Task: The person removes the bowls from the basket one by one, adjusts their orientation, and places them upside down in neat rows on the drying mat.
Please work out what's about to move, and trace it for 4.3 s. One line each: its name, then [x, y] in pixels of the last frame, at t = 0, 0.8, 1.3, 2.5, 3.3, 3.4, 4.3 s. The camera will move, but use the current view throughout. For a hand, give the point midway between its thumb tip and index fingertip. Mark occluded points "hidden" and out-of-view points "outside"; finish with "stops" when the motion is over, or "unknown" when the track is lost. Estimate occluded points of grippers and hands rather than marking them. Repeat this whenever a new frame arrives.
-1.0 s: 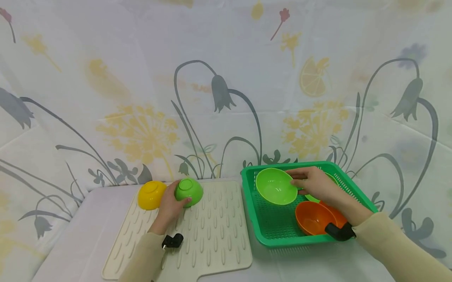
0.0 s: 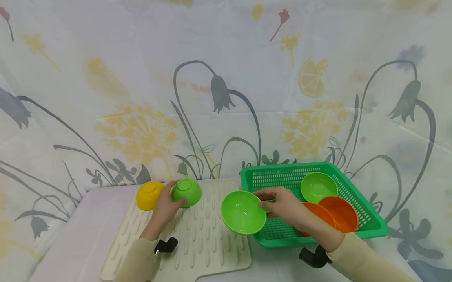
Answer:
green plastic bowl: [244, 212] [223, 216] [217, 216] [216, 217] [213, 212] stops
left hand: [185, 189] [201, 211] [203, 216] [205, 214] stops
right hand: [258, 199] [239, 202] [234, 203] [235, 208] [231, 208] stops

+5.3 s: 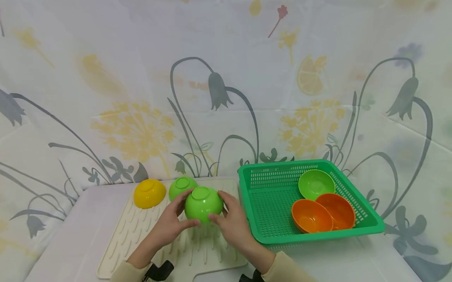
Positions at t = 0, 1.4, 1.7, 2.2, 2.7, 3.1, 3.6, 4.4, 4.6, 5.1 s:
green plastic bowl: [203, 204] [213, 190] [214, 188] [215, 188] stops
left hand: [200, 203] [211, 189] [212, 189] [214, 186] stops
right hand: [216, 202] [224, 190] [224, 187] [226, 188] [222, 189] [216, 191] [223, 183] [280, 157] [290, 164] [299, 183]

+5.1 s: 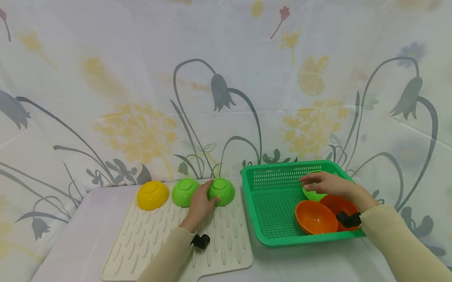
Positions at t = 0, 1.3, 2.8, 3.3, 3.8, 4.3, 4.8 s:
orange plastic bowl: [316, 218] [312, 216] [274, 204] [257, 214] [240, 221] [230, 220] [220, 221]
left hand: [218, 188] [219, 188] [218, 188] [218, 188] [217, 188] [213, 196] [204, 206]
right hand: [302, 184] [313, 202] [284, 191] [269, 201] [254, 206] [244, 207] [236, 209]

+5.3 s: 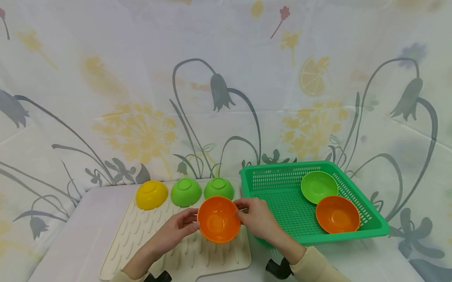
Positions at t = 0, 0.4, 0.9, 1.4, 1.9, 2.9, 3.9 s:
orange plastic bowl: [219, 220] [218, 221] [217, 221] [214, 217] [213, 215] [215, 213] [204, 217]
right hand: [234, 208] [233, 207] [234, 206] [227, 207] [225, 206] [224, 207] [212, 213]

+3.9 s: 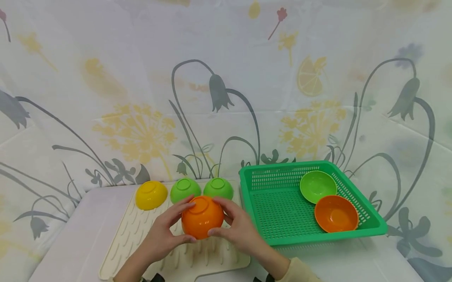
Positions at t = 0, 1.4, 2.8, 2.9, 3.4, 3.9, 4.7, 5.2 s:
orange plastic bowl: [203, 217] [148, 228] [142, 229] stops
left hand: [199, 220] [147, 228] [142, 222] stops
right hand: [211, 213] [162, 232] [172, 222] [179, 214] [241, 184] [312, 176] [332, 195] [337, 199]

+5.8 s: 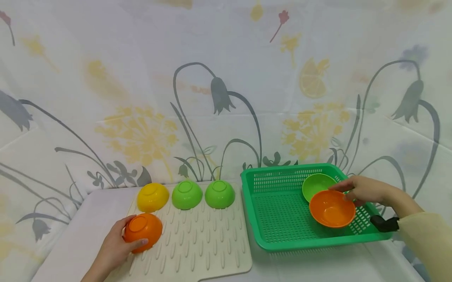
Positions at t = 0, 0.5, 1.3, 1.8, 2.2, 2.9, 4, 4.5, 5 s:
orange plastic bowl: [332, 208] [323, 200] [290, 203] [274, 204] [257, 205] [226, 213] [220, 219] [221, 220] [216, 220]
left hand: [145, 225] [145, 226] [149, 219] [174, 208] [199, 210] [215, 210] [210, 214] [212, 217] [208, 214]
right hand: [337, 196] [330, 187] [300, 189] [285, 190] [270, 193] [241, 202] [237, 206] [238, 208] [233, 211]

